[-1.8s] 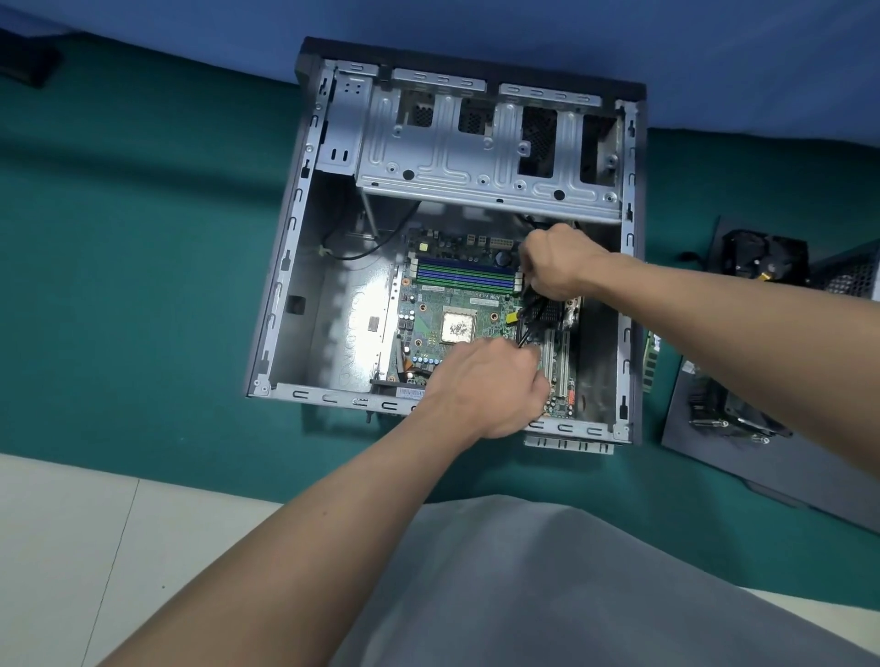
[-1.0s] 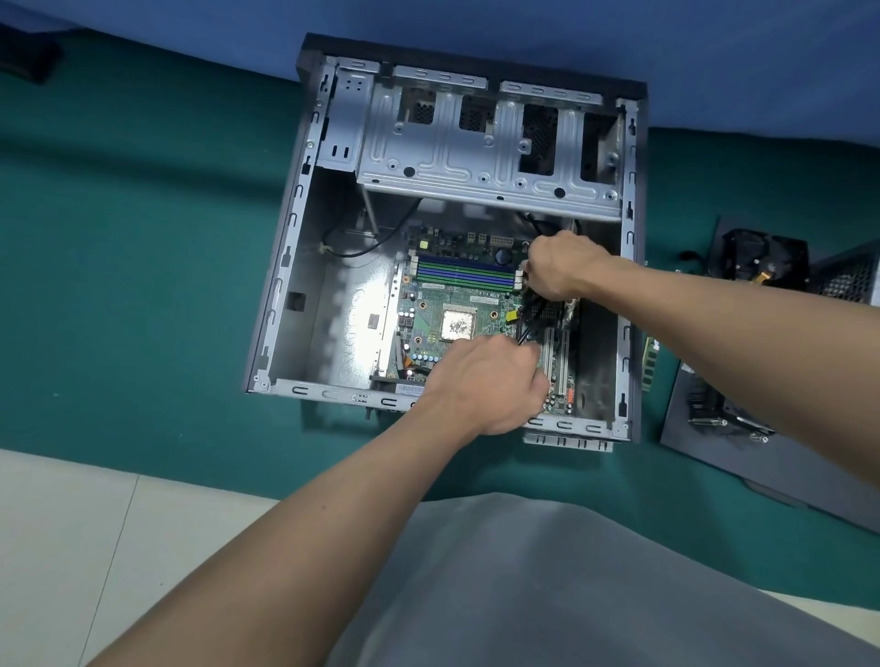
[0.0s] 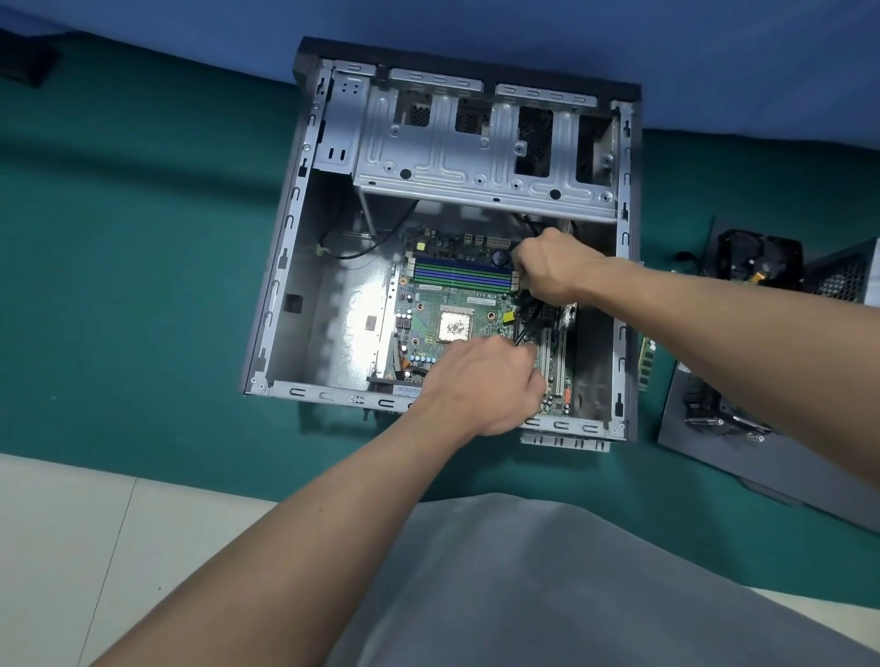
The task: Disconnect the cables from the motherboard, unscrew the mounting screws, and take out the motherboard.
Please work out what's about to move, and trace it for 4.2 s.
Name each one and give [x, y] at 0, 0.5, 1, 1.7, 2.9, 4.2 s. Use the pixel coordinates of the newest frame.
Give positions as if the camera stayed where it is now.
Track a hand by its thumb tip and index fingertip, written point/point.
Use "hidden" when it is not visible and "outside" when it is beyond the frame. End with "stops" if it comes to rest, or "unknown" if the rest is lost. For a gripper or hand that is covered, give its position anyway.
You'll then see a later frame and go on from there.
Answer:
right hand: [532, 273]/[539, 280] [547, 269]/[548, 283] [545, 271]/[542, 279] [531, 272]/[534, 275] [538, 272]/[543, 276] [527, 260]/[533, 253]

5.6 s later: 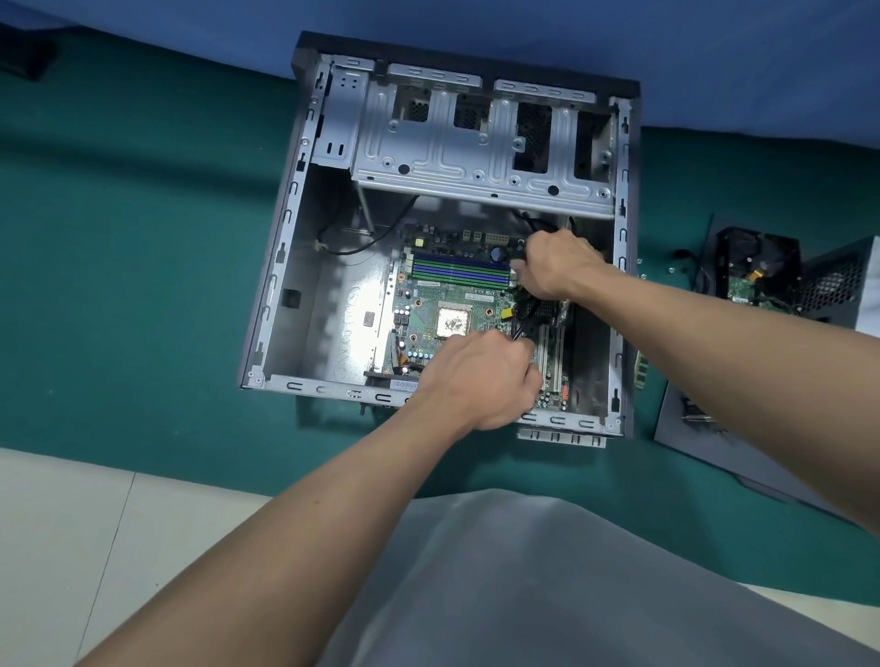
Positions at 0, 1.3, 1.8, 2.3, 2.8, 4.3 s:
silver precision screwdriver: hidden [588, 235] [572, 243] [568, 246] [569, 246] [594, 235]
left hand: [533, 355]/[511, 365] [518, 341]/[508, 346] [496, 304]/[511, 281] [512, 288]/[514, 278] [526, 277]/[524, 270] [485, 257]/[485, 244]
right hand: [520, 262]/[537, 272] [572, 220]/[585, 237] [562, 250]/[582, 269] [567, 253]/[584, 270] [571, 251]/[586, 267] [582, 233]/[601, 259]

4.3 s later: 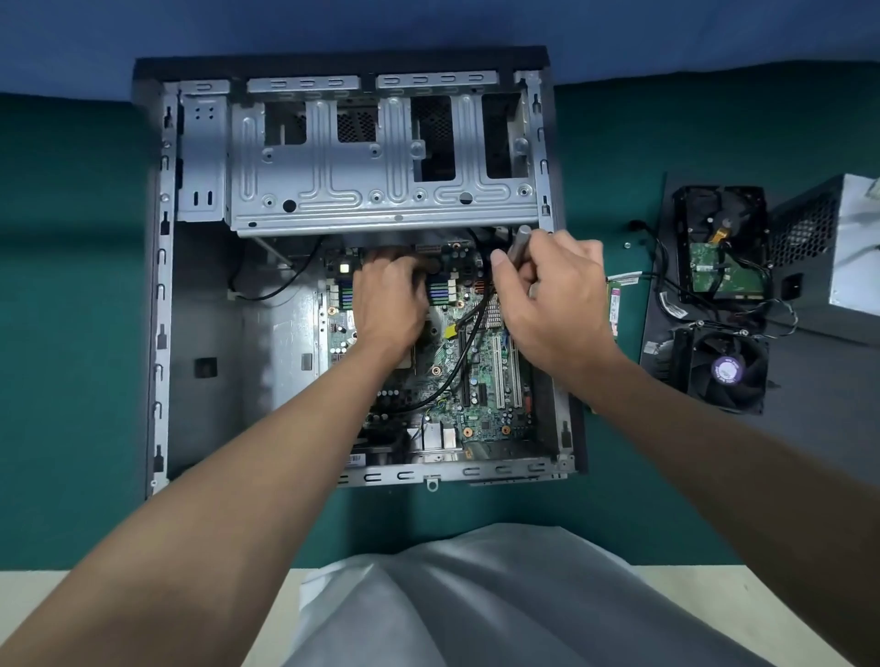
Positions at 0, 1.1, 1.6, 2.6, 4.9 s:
silver precision screwdriver: [514, 253] [512, 257] [514, 255] [586, 248] hidden
black cable bundle: [474, 327] [474, 327] [478, 304] [480, 283] [437, 253]
left hand: [418, 274]/[417, 259] [436, 305]/[451, 257] [460, 331]/[459, 305] [488, 302]/[460, 315] [427, 257]/[401, 280]
right hand: [501, 250]/[525, 281] [499, 250]/[523, 285] [504, 249]/[528, 281] [583, 229]/[574, 245] [510, 308]/[512, 306]

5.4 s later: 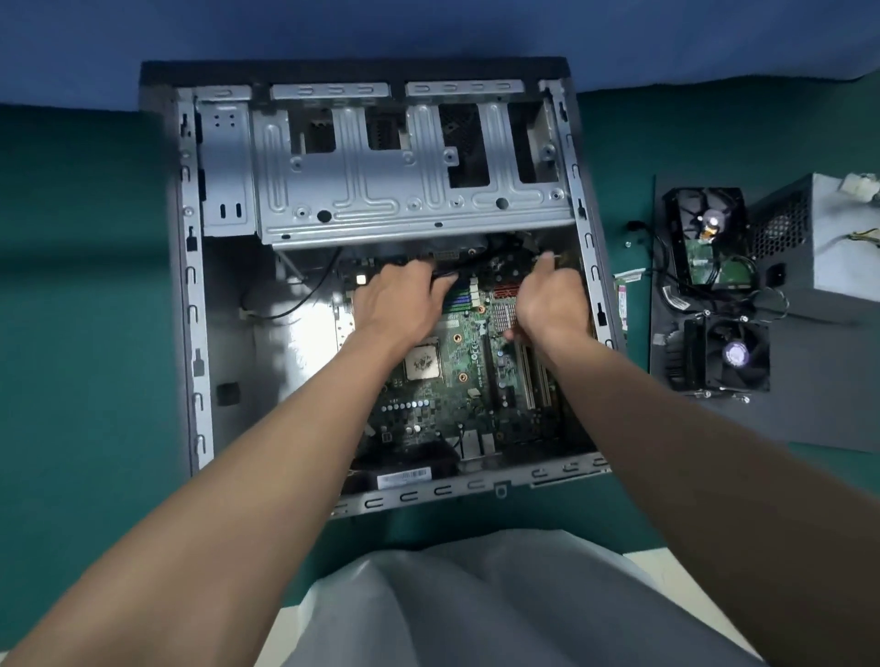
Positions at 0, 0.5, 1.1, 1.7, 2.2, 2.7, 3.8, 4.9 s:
black cable bundle: [465, 265] [463, 270] [456, 273] [456, 279] [460, 277] [463, 278] [489, 286] [474, 301]
left hand: [450, 268]/[430, 287] [450, 273]/[432, 283] [443, 276]/[429, 283] [445, 287]/[434, 281] [449, 284]/[435, 277] [450, 285]/[434, 276] [471, 330]/[478, 304] [405, 272]/[415, 278]
right hand: [540, 261]/[526, 276] [539, 276]/[543, 276] [529, 271]/[534, 275] [540, 290]/[534, 277] [533, 297]/[534, 285] [528, 292]/[528, 283] [522, 288]/[527, 286] [518, 289]/[535, 297]

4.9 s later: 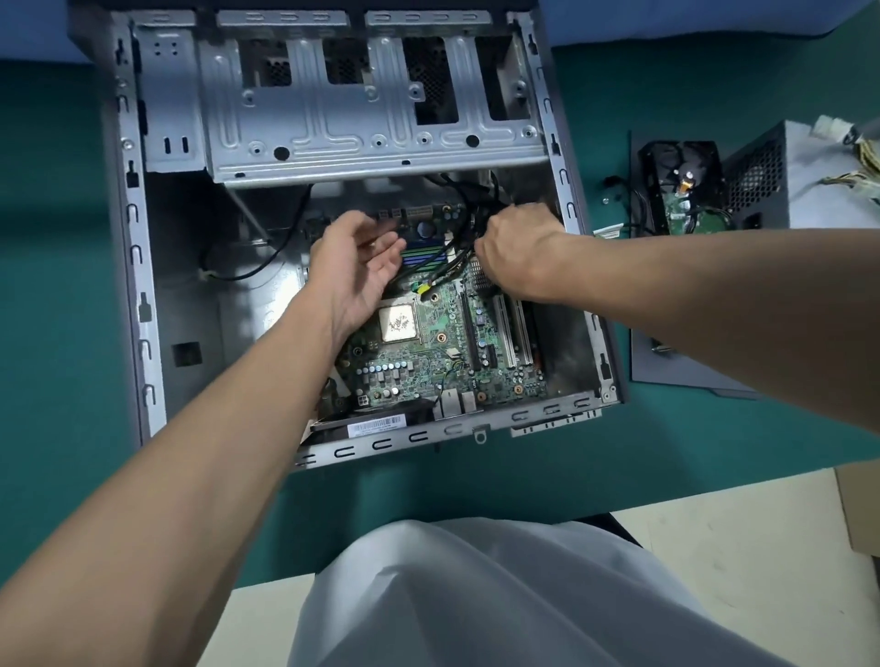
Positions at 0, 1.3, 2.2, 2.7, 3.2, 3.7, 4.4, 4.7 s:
left hand: [373, 225]/[384, 231] [385, 264]/[378, 243] stops
right hand: [493, 243]/[511, 252] [503, 238]/[505, 233] [518, 238]/[518, 232] [497, 237]/[507, 230] [500, 245]/[511, 232] [489, 244]/[512, 236] [511, 232]/[504, 221] [507, 232]/[503, 223]

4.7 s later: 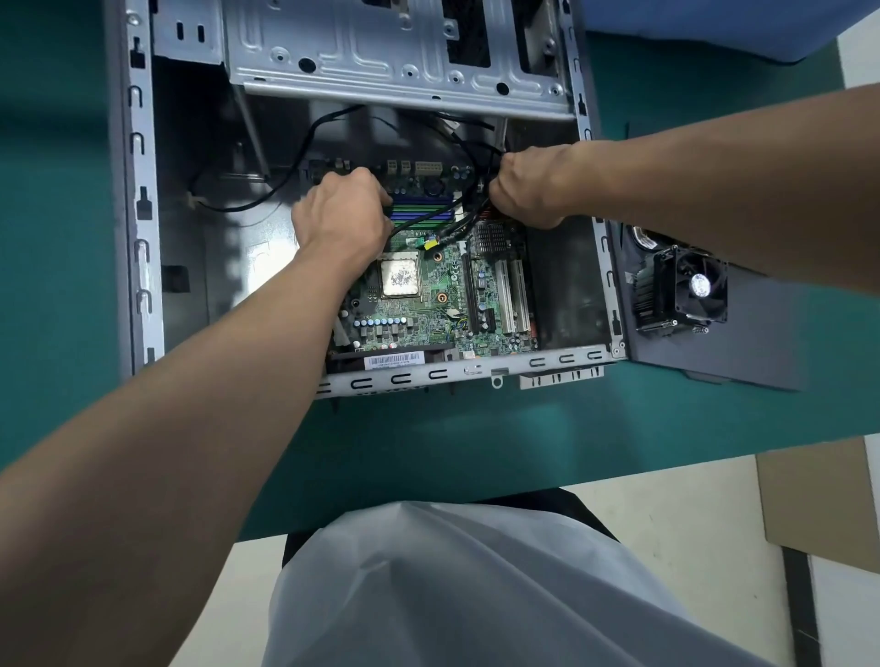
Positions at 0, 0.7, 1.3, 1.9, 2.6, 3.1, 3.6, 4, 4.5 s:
silver precision screwdriver: hidden hidden hidden hidden hidden [570, 86] [621, 78] [621, 79] [544, 164]
black cable bundle: [443, 219] [443, 218] [442, 219] [441, 218] [443, 220] [463, 216] [451, 215] [454, 209] [460, 204]
left hand: [386, 218]/[383, 194] [385, 214]/[384, 193] [386, 214]/[383, 192] [387, 216]/[386, 191] [384, 214]/[385, 191] [442, 200]/[435, 191] [488, 205]/[487, 223] [495, 229]/[501, 236] [485, 225]/[478, 243]
right hand: [518, 194]/[513, 187] [522, 198]/[522, 195] [516, 201]/[515, 195] [525, 197]/[515, 191] [505, 162]/[532, 180] [573, 97]/[570, 131] [623, 87]/[604, 128] [618, 91]/[604, 129] [549, 177]/[543, 157]

